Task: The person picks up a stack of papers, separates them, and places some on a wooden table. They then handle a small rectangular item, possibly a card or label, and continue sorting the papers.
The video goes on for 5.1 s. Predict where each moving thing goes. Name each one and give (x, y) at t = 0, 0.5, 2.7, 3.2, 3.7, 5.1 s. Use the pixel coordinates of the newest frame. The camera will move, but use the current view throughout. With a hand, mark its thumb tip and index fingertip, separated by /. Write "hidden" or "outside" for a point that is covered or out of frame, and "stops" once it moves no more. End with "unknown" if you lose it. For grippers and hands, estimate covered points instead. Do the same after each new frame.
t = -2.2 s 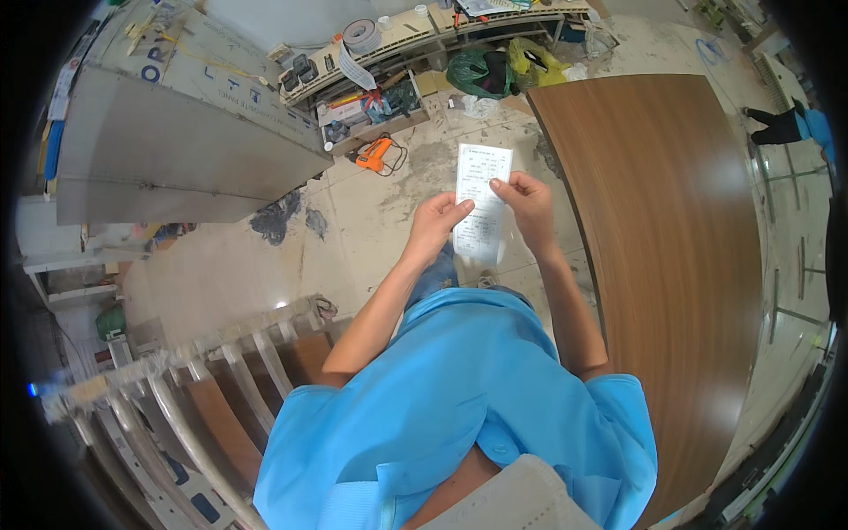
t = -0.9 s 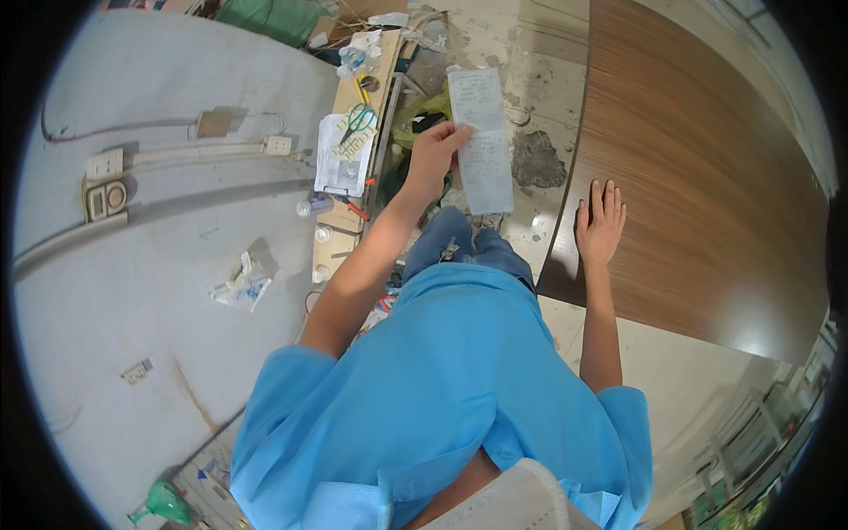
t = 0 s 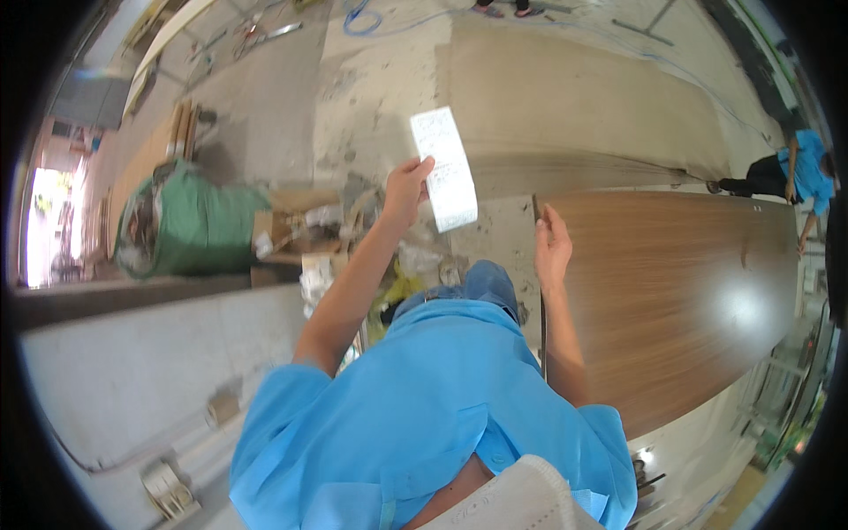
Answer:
long white printed label strip: (447, 170) (487, 78) (579, 29) (605, 51) (639, 80) (688, 122)
left hand: (432, 159)/(438, 161) (474, 74)/(478, 81) (587, 25)/(588, 28) (616, 51)/(623, 54) (646, 74)/(649, 78) (690, 117)/(688, 116)
right hand: (542, 224)/(548, 208) (516, 84)/(507, 86) (745, 188)/(750, 213) (758, 240)/(757, 261) (779, 275)/(774, 283) (791, 285)/(788, 281)

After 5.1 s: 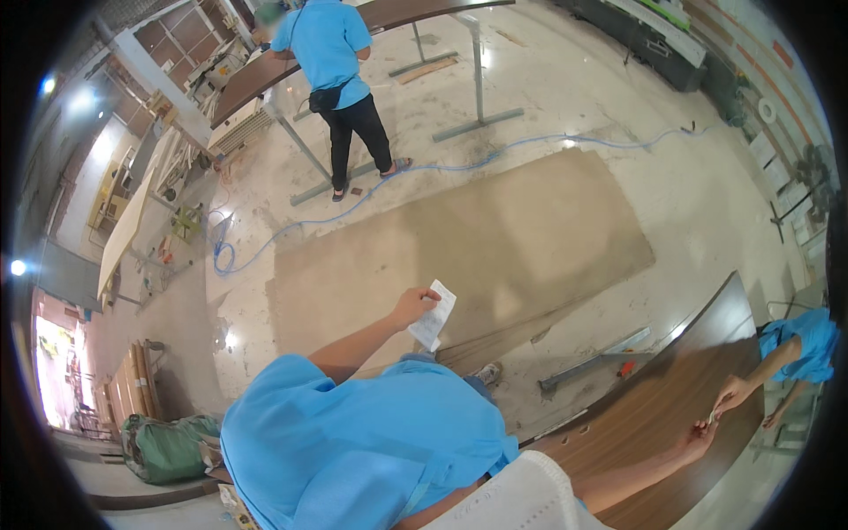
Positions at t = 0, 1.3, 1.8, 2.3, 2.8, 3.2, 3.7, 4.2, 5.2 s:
long white printed label strip: (435, 314) (435, 365) (326, 314) (288, 227) (299, 209) (314, 213) (313, 205) (311, 205) (303, 221)
small gold sticker: (712, 417) (435, 404) (360, 420) (344, 356) (313, 352) (323, 364) (313, 356) stops
left hand: (434, 305)/(438, 301) (418, 370)/(433, 370) (324, 304)/(330, 263) (285, 231)/(292, 222) (291, 207)/(301, 205) (304, 199)/(313, 199) (303, 193)/(310, 194) (300, 194)/(308, 195) (297, 207)/(306, 206)
right hand: (718, 427)/(714, 418) (434, 415)/(451, 411) (360, 426)/(371, 423) (345, 361)/(351, 357) (315, 354)/(320, 352) (324, 366)/(331, 363) (315, 357)/(321, 354) stops

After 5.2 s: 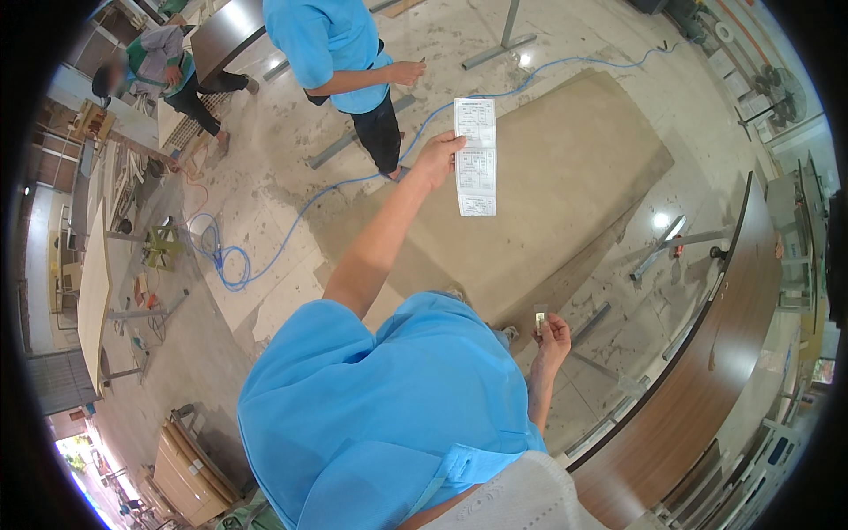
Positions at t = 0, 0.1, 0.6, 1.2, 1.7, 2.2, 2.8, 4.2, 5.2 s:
long white printed label strip: (476, 156) (477, 160) (489, 159) (514, 196) (569, 324) (522, 461) outside outside outside
small gold sticker: (541, 322) (540, 321) (537, 320) (527, 318) (522, 390) (483, 481) outside outside outside
left hand: (465, 139)/(473, 136) (465, 140)/(473, 137) (479, 152)/(487, 147) (506, 192)/(515, 173) (559, 315)/(584, 313) (538, 458)/(543, 461) outside outside outside
right hand: (546, 321)/(549, 316) (546, 321)/(549, 315) (541, 319)/(546, 312) (531, 322)/(542, 314) (522, 393)/(532, 393) (485, 485)/(487, 484) outside outside outside

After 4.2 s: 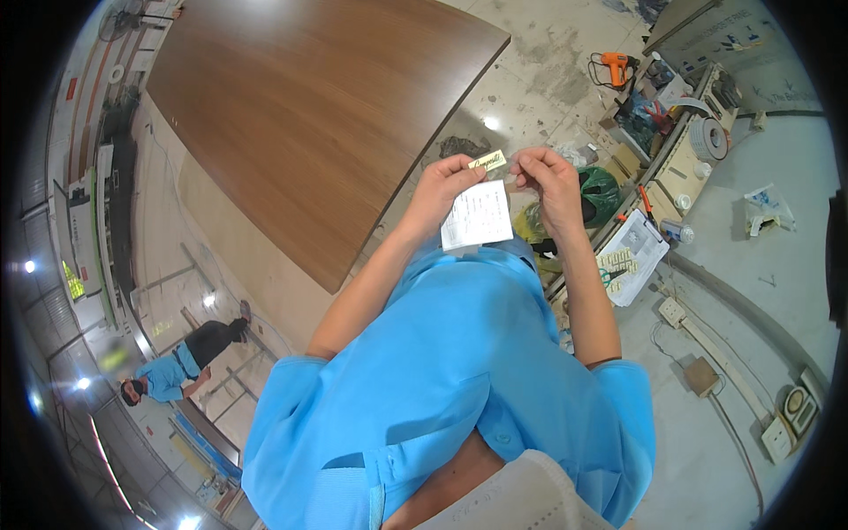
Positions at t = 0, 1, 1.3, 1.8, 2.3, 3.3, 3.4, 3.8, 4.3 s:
long white printed label strip: (477, 216) (470, 204) (466, 201) (450, 204) (462, 205) (326, 185) (328, 202) (294, 232) (268, 258)
small gold sticker: (488, 162) (468, 151) (461, 151) (450, 147) (469, 146) (386, 213) (357, 239) (325, 255) (315, 285)
left hand: (480, 170)/(484, 176) (467, 157)/(478, 156) (457, 148)/(470, 151) (446, 146)/(462, 153) (467, 143)/(481, 153) (285, 198)/(305, 179) (278, 197)/(298, 178) (276, 221)/(281, 212) (239, 249)/(249, 236)
right hand: (525, 159)/(517, 158) (496, 152)/(488, 151) (486, 155)/(480, 153) (464, 152)/(461, 151) (481, 153)/(481, 152) (378, 226)/(376, 224) (366, 224)/(367, 223) (328, 244)/(330, 244) (317, 274)/(318, 274)

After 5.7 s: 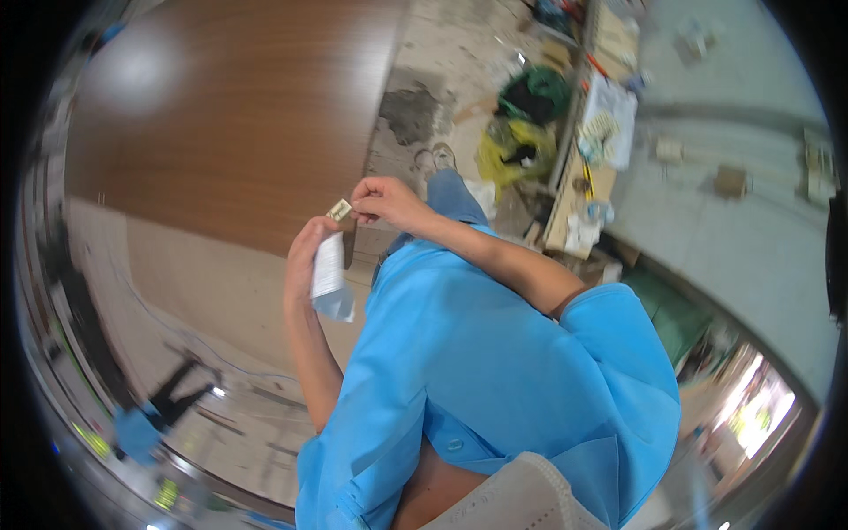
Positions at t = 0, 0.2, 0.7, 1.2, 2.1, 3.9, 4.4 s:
long white printed label strip: (330, 276) (365, 245) (390, 242) (422, 308) (505, 369) (505, 446) (506, 439)
small gold sticker: (339, 209) (371, 178) (413, 187) (457, 273) (508, 338) (528, 431) hidden
glossy backing strip with one label: hidden (617, 278) (617, 278) (617, 278) (614, 275) (551, 408) (542, 443)
left hand: (311, 229)/(331, 226) (367, 190)/(372, 190) (403, 191)/(408, 199) (451, 273)/(447, 284) (508, 341)/(505, 348) (525, 436)/(517, 433) (532, 421)/(526, 430)
right hand: (357, 207)/(357, 208) (392, 179)/(389, 180) (436, 203)/(432, 201) (470, 287)/(465, 280) (603, 259)/(603, 265) (576, 411)/(572, 399) (549, 423)/(546, 416)

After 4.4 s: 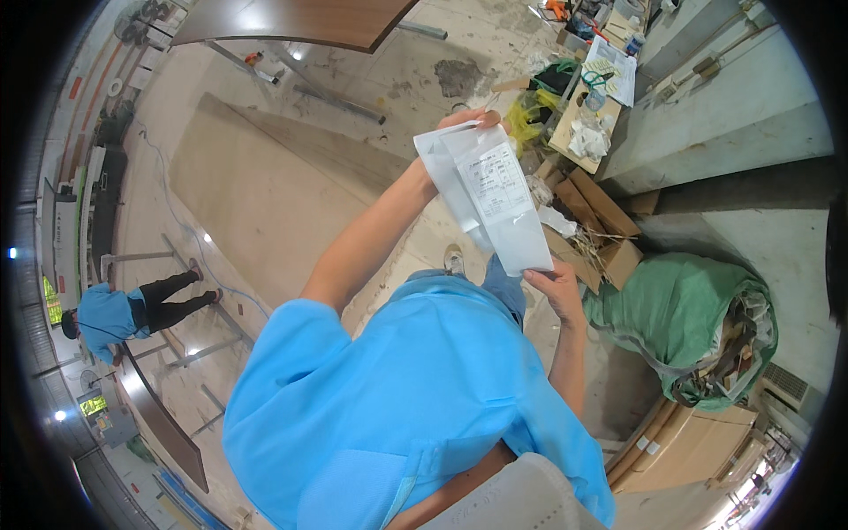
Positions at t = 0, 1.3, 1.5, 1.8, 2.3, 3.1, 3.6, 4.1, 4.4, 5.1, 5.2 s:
long white printed label strip: (447, 179) (460, 214) (453, 215) (462, 240) (480, 251) (465, 281) (478, 261) (518, 249) (496, 265) (480, 241) (477, 247)
small gold sticker: hidden (510, 161) (504, 184) (512, 227) (523, 231) (498, 273) (507, 244) (554, 214) (527, 237) (508, 210) (517, 231)
glossy backing strip with one label: (504, 199) (497, 219) (513, 249) (528, 268) (535, 278) (523, 303) (548, 279) (576, 257) (534, 292) stops
left hand: (482, 107)/(475, 127) (503, 155)/(494, 173) (497, 188)/(488, 200) (505, 230)/(504, 236) (515, 239)/(517, 239) (493, 269)/(494, 268) (503, 244)/(505, 248) (548, 214)/(549, 223) (526, 236)/(525, 243) (507, 215)/(509, 223) (510, 233)/(511, 237)
right hand: (526, 277)/(522, 266) (513, 204)/(509, 202) (518, 211)/(512, 212) (515, 223)/(514, 231) (528, 224)/(524, 231) (503, 258)/(500, 264) (560, 254)/(555, 257) (590, 248)/(592, 245) (539, 239)/(537, 237) (529, 272)/(524, 267) (527, 274)/(523, 266)

